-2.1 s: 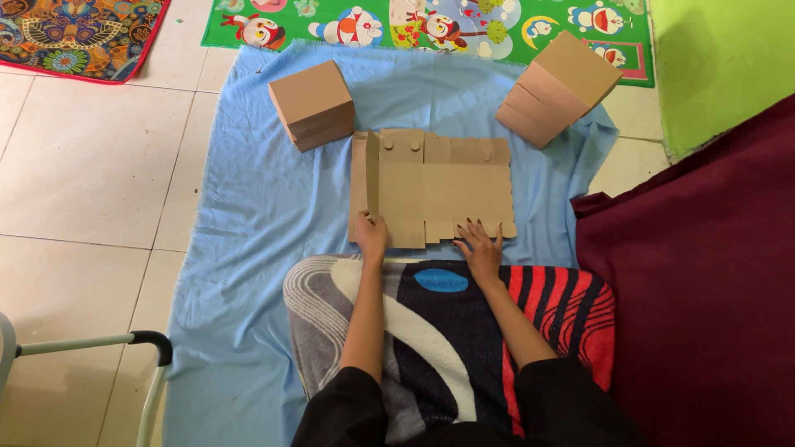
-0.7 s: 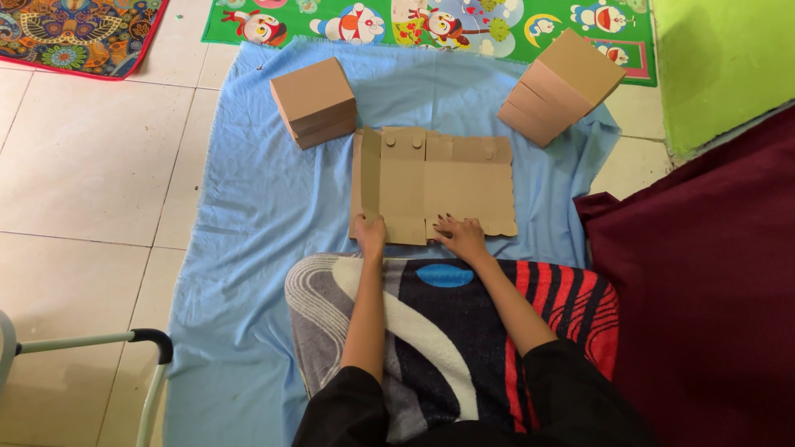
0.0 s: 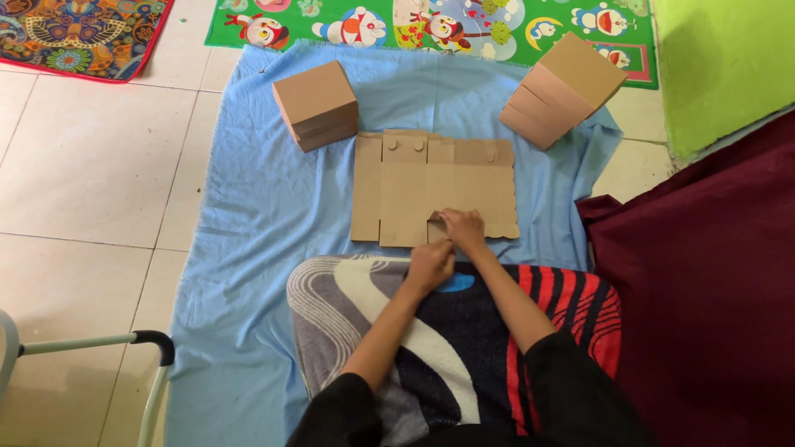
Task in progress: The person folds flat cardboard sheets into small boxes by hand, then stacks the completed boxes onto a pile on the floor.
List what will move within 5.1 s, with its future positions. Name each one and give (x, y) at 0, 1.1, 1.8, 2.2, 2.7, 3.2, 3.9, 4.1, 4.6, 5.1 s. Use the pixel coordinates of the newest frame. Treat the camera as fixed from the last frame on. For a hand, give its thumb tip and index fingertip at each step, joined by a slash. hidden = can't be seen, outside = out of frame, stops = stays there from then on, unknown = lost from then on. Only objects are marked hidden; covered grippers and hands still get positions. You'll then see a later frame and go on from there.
left hand: (451, 255)/(451, 254) (452, 263)/(450, 234) (442, 258)/(445, 233) (439, 264)/(442, 243) (433, 249)/(437, 242) (407, 234)/(391, 213) (410, 232)/(382, 212) (419, 232)/(389, 213) (417, 227)/(388, 216) (426, 239)/(400, 218)
right hand: (441, 216)/(443, 217) (452, 196)/(450, 197) (438, 212)/(435, 207) (432, 223)/(427, 224) (437, 216)/(432, 220) (434, 220)/(427, 222) (421, 222)/(422, 219) (420, 218)/(423, 220) (424, 213)/(425, 215) (431, 202)/(428, 202)

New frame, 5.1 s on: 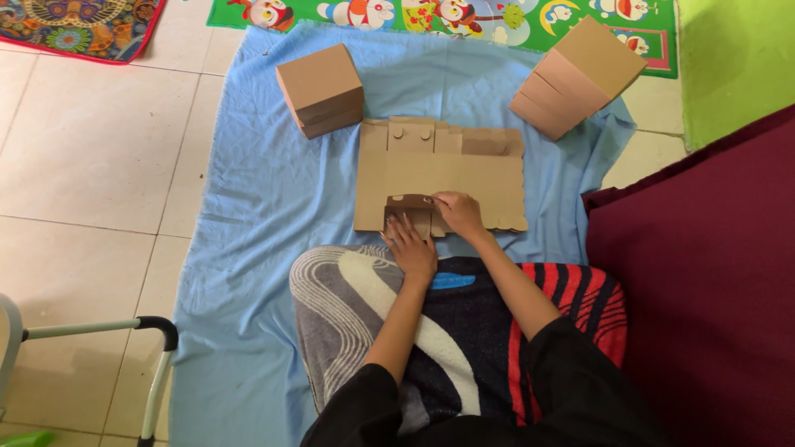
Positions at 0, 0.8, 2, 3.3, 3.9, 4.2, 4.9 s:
flat die-cut cardboard sheet: (441, 178) (429, 135) (437, 209) (398, 179) (423, 126) (442, 143) (438, 172)
maroon cloth: (708, 288) (708, 288) (708, 288) (710, 308) (721, 334) stops
left hand: (430, 237)/(403, 214) (430, 232)/(404, 217) (407, 239)/(374, 221) (385, 223)/(362, 185) (405, 210)/(370, 180) (405, 236)/(381, 222) (442, 239)/(399, 239)
right hand: (436, 199)/(432, 199) (484, 153)/(478, 164) (483, 252)/(471, 246) (674, 309)/(673, 304) (532, 207)/(488, 213) (575, 146)/(537, 129) (494, 171)/(509, 156)

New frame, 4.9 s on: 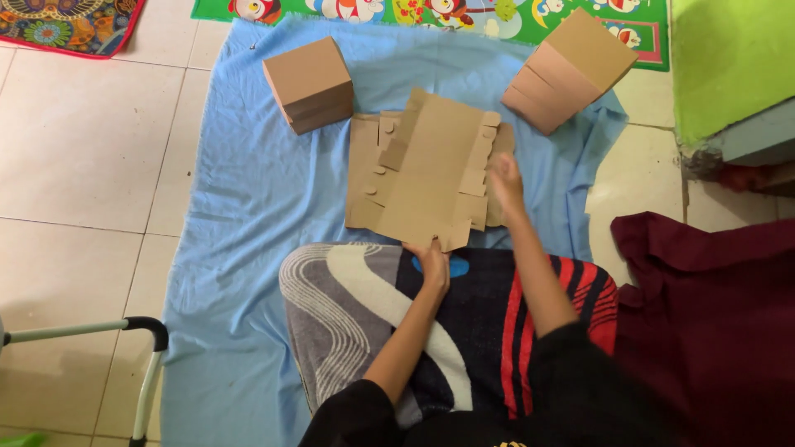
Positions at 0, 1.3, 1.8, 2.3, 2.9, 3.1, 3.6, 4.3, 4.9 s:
left hand: (438, 237)/(395, 237) (464, 265)/(461, 241) (454, 235)/(447, 239) (449, 227)/(448, 224) (446, 233)/(451, 223) stops
right hand: (490, 169)/(504, 153) (477, 222)/(476, 223) (478, 225)/(481, 226) (473, 222)/(473, 223) (462, 229)/(459, 228) stops

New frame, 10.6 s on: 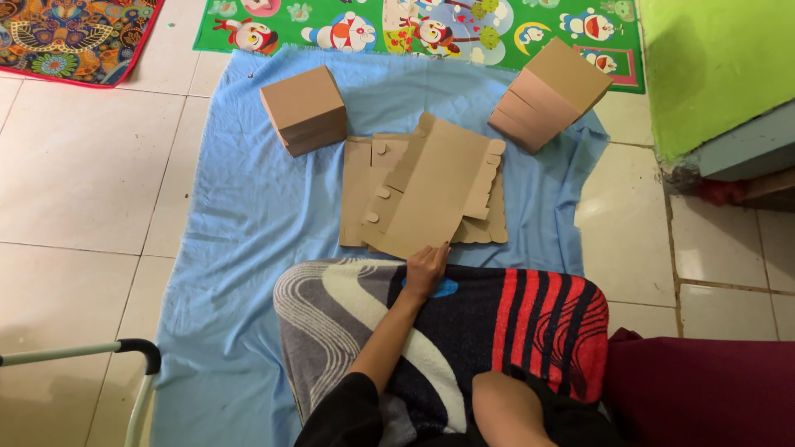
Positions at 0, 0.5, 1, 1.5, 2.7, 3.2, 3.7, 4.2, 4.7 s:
left hand: (448, 246)/(446, 244) (455, 250)/(449, 244) (363, 215)/(355, 211) (372, 221)/(374, 224) (393, 231)/(391, 232) (399, 226)/(391, 228) stops

